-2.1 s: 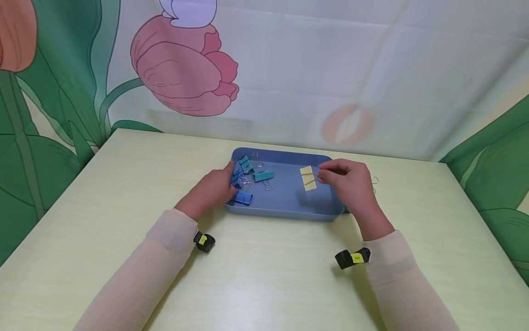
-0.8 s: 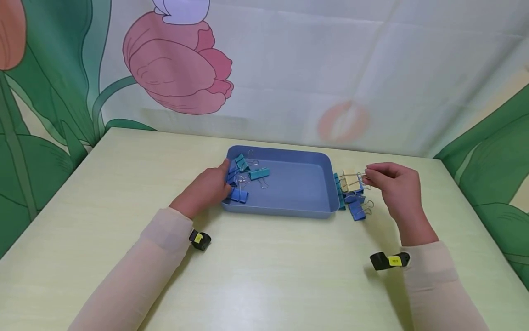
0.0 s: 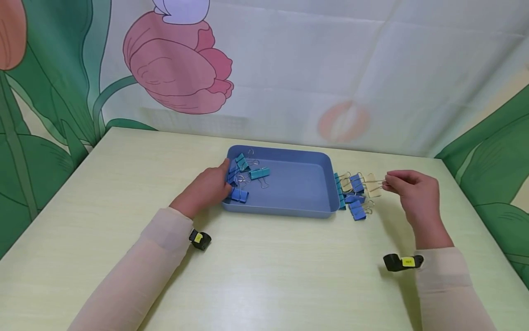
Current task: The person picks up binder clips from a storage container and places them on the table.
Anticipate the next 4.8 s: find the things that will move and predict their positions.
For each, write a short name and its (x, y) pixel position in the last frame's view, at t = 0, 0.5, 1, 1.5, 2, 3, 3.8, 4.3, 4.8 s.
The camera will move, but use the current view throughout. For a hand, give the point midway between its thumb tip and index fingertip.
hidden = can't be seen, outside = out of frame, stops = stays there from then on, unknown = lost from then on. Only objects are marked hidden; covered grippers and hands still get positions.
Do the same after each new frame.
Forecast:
yellow binder clip: (372, 186) (376, 195) (375, 202) stops
right hand: (368, 173) (370, 180) (368, 184) (367, 185) (367, 185) (368, 174) (334, 166) (315, 164) (294, 165)

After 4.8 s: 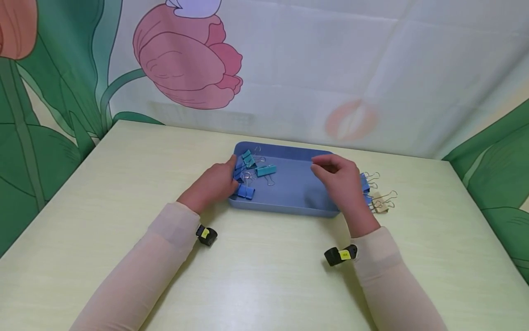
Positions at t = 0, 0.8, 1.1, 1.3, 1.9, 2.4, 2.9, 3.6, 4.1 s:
blue binder clip: (246, 192) (246, 192) (246, 192) (246, 192) (246, 192) (246, 192) (246, 193) (247, 194) (257, 187)
right hand: (301, 164) (280, 164) (272, 166) (265, 168) (250, 173) (242, 173) (239, 174) (241, 176) (255, 173)

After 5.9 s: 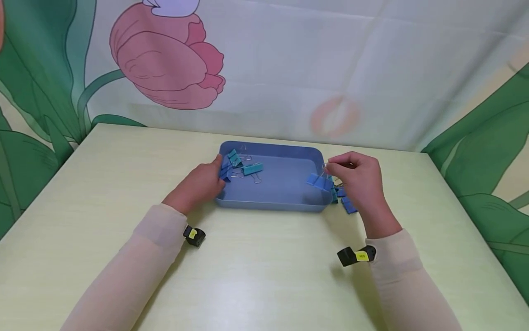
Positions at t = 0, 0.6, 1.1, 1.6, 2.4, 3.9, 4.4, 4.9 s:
blue binder clip: (320, 183) (348, 190) (368, 192) (379, 202) (374, 212) (369, 213) stops
right hand: (314, 164) (341, 170) (364, 176) (377, 185) (370, 192) (374, 183) (354, 169) (340, 162)

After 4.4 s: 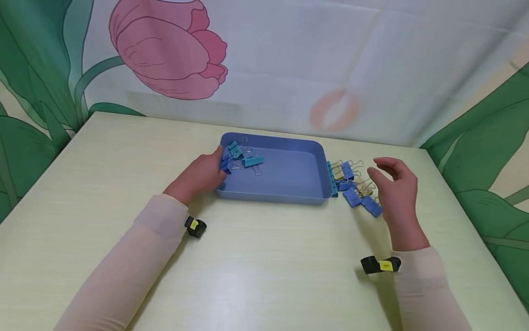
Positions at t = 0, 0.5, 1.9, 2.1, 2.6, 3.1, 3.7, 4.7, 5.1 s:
teal binder clip: (253, 161) (253, 161) (253, 161) (253, 161) (253, 161) (253, 161) (253, 161) (259, 171) (261, 174)
right hand: (355, 163) (341, 156) (299, 150) (293, 150) (273, 151) (260, 155) (252, 156) (257, 163) (261, 166)

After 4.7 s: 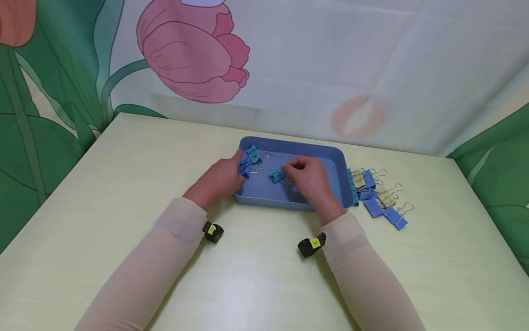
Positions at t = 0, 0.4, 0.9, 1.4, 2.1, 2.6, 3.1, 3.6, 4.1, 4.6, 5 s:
teal binder clip: (277, 176) (279, 179) (284, 176) (292, 171) (319, 174) (338, 180) (356, 191) (366, 201) (361, 212) (357, 215) (356, 214)
right hand: (275, 168) (279, 171) (284, 169) (295, 167) (321, 169) (339, 175) (356, 183) (363, 190) (358, 197) (354, 200) (353, 199)

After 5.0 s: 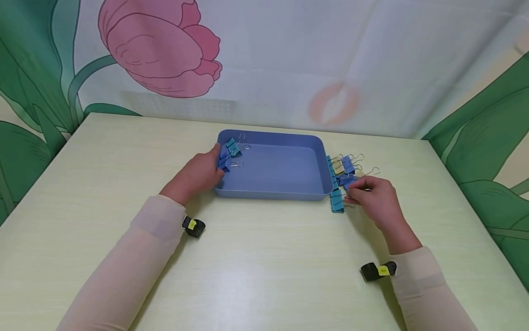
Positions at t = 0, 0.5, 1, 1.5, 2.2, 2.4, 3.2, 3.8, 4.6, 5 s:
right hand: (334, 187) (335, 185) (336, 173) (316, 159) (280, 152) (271, 152) (247, 148) (234, 149) (228, 156) (235, 157)

